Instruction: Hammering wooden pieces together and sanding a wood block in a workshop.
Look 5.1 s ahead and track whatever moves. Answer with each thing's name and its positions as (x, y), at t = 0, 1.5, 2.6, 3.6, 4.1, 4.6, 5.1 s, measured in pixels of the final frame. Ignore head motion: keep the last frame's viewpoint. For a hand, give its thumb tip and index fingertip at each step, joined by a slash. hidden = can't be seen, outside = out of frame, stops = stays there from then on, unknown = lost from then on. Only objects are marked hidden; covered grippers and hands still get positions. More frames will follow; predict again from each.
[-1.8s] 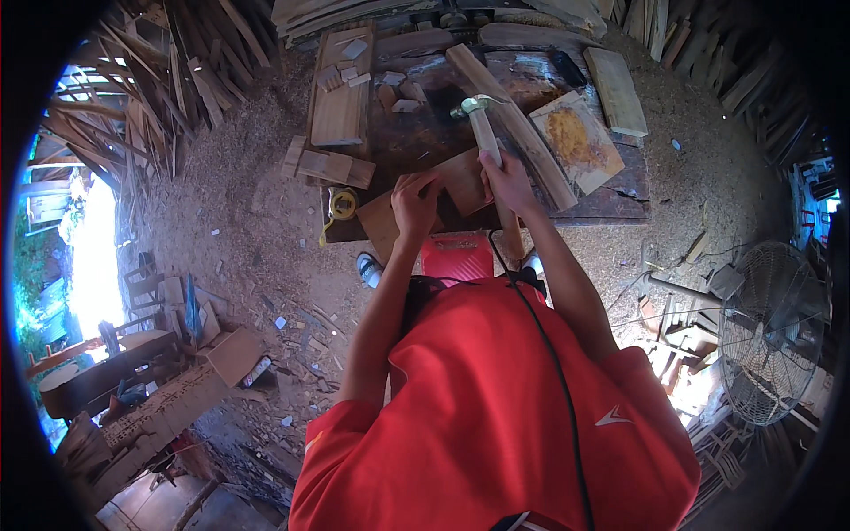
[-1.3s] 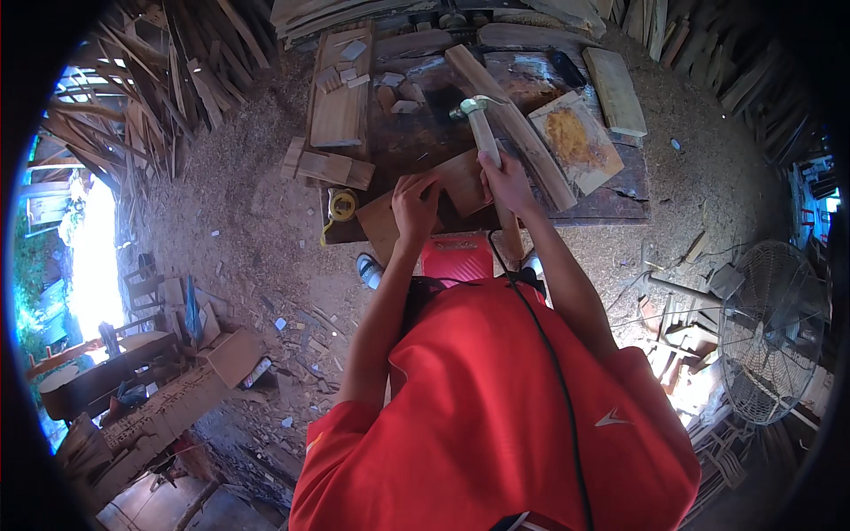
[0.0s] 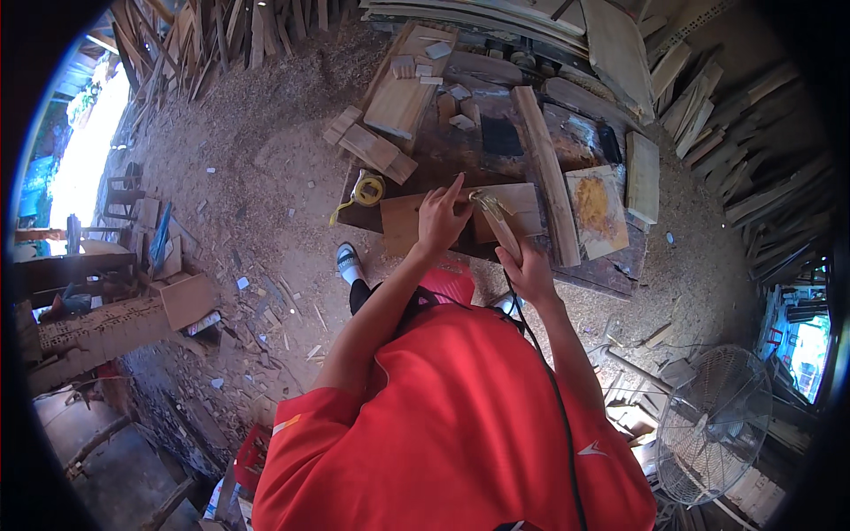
claw hammer with wooden handle: (505, 235) (524, 228) (522, 223) (522, 223) (511, 231) (511, 229) (537, 223)
yellow tape measure: (368, 190) (365, 190) (471, 148) (479, 137) stops
left hand: (470, 206)/(462, 173) (381, 193)/(354, 179) (477, 158)/(464, 135) (461, 247)/(451, 195) stops
right hand: (498, 249)/(511, 249) (516, 234)/(512, 243) (515, 230)/(510, 236) (510, 237)/(516, 234) (501, 247)/(512, 243) (505, 245)/(516, 243) (520, 240)/(523, 244)

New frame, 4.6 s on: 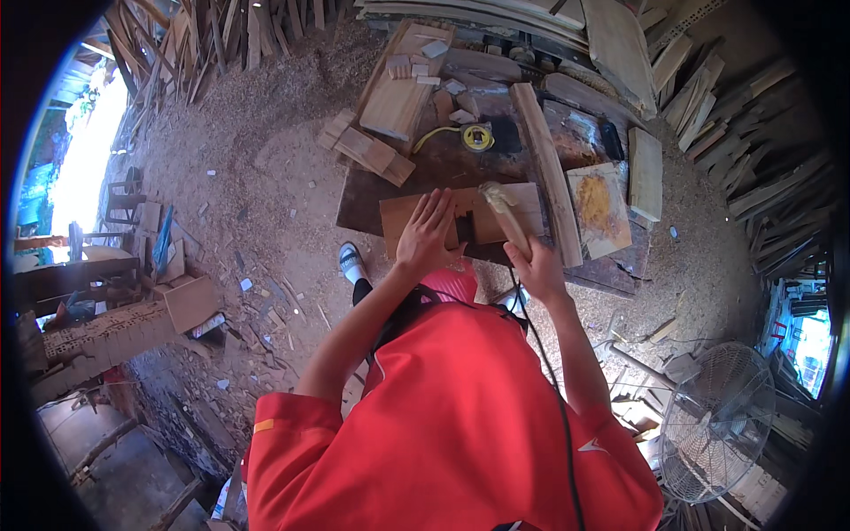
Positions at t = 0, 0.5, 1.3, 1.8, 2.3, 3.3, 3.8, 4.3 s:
claw hammer with wooden handle: (513, 230) (539, 224) (514, 205) (521, 179) stops
left hand: (461, 244)/(454, 197) (462, 243)/(455, 197) (470, 232)/(459, 192) (477, 196)/(465, 177) (471, 198)/(466, 183) (465, 199)/(469, 187) (468, 202)/(470, 195) (470, 202)/(469, 194)
right hand: (507, 246)/(518, 243) (522, 241)/(525, 244) (505, 216)/(512, 221) (515, 184)/(508, 196) stops

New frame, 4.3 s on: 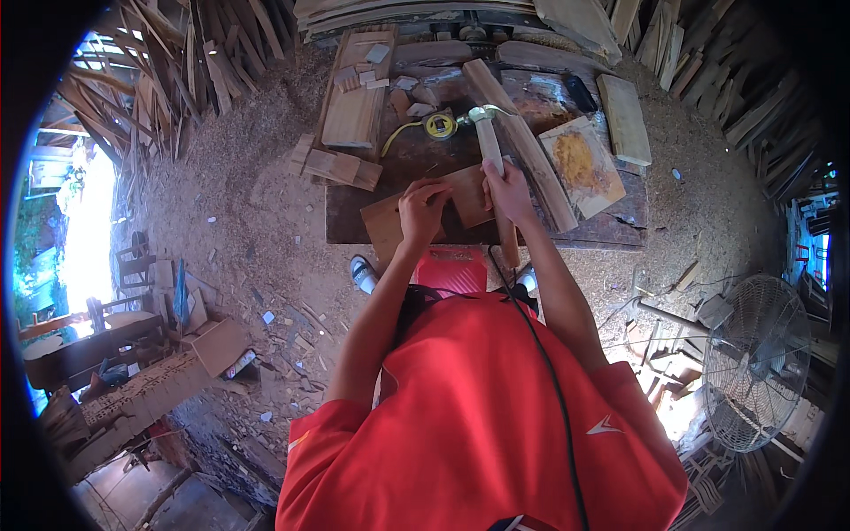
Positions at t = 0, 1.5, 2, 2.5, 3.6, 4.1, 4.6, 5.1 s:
claw hammer with wooden handle: (491, 153) (491, 152) (491, 152) (491, 152) (506, 204) (485, 213) stops
left hand: (448, 191)/(445, 184) (447, 191)/(447, 184) (447, 192)/(447, 185) (446, 192)/(445, 185) (450, 192)/(440, 164) (449, 194)/(438, 167) (450, 194)/(438, 167) (467, 203)/(433, 168)
right hand: (484, 160)/(482, 175) (485, 161)/(483, 175) (485, 161)/(483, 176) (484, 160)/(482, 174) (496, 213)/(505, 207) (478, 226)/(487, 211) (478, 225)/(488, 213) (483, 223)/(493, 216)

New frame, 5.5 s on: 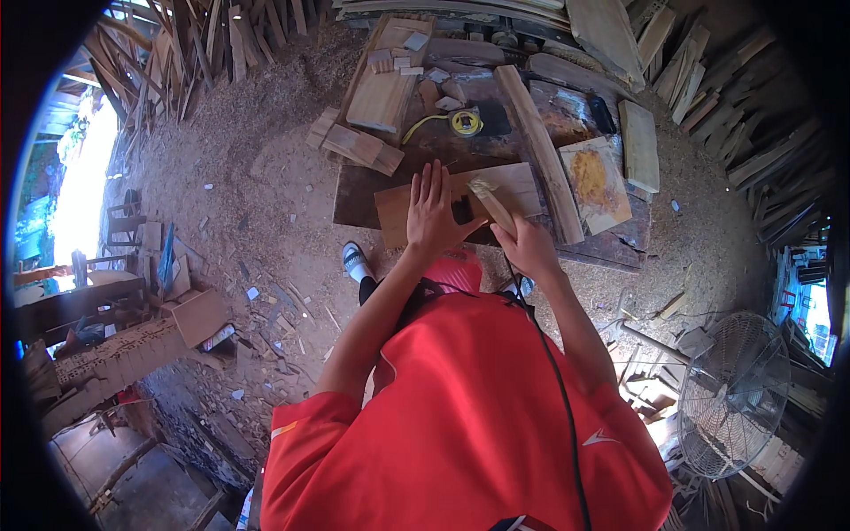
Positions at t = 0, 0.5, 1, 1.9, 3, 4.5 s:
left hand: (482, 219)/(444, 167) (483, 219)/(441, 166) (483, 215)/(443, 165) (471, 188)/(466, 161) (467, 193)/(461, 172) (474, 206)/(459, 179)

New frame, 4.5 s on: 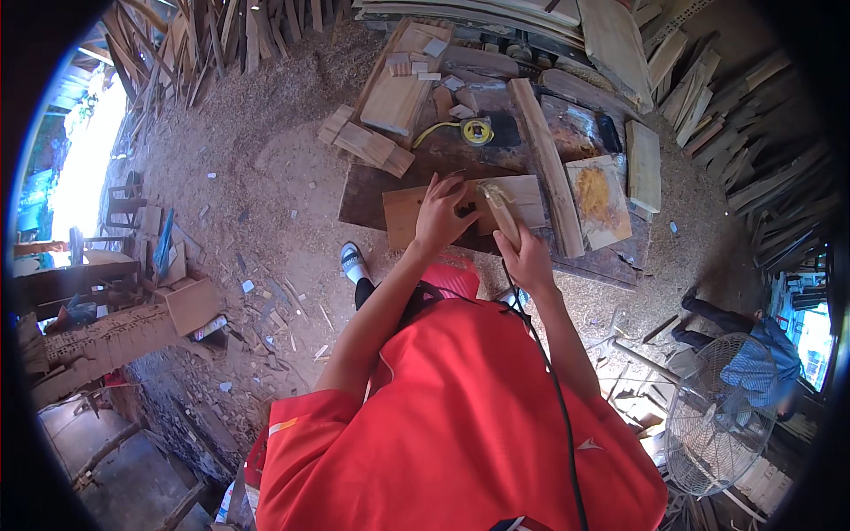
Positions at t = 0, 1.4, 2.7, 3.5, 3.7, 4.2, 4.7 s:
left hand: (479, 214)/(466, 186) (444, 186)/(442, 180) (473, 200)/(471, 191) stops

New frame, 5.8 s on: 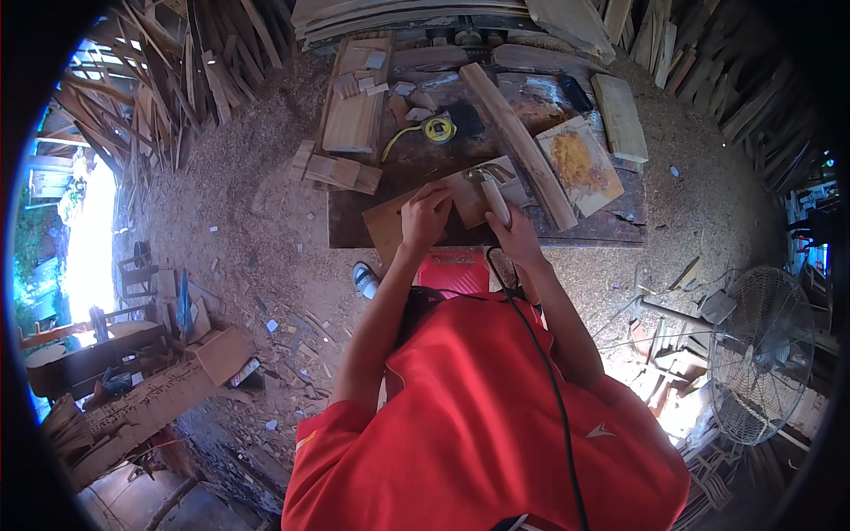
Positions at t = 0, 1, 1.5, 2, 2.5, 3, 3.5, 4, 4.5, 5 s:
claw hammer with wooden handle: (495, 203) (486, 218) (487, 208) (487, 204) (494, 201) (494, 204) (501, 206) (499, 205) (500, 205) (499, 187)
left hand: (449, 198)/(450, 191) (450, 200)/(440, 167) (453, 200)/(440, 167) (453, 199)/(440, 169) (451, 223)/(434, 194) (447, 220)/(433, 191) (458, 204)/(458, 192) (452, 188)/(453, 179) (410, 197)/(405, 190) (416, 193)/(413, 188)
right hand: (487, 215)/(497, 202) (479, 233)/(491, 227) (480, 226)/(495, 223) (481, 222)/(494, 216) (485, 221)/(497, 216) (483, 224)/(491, 217) (494, 220)/(502, 214) (492, 219)/(500, 209) (491, 218)/(499, 206) (490, 199)/(497, 196)

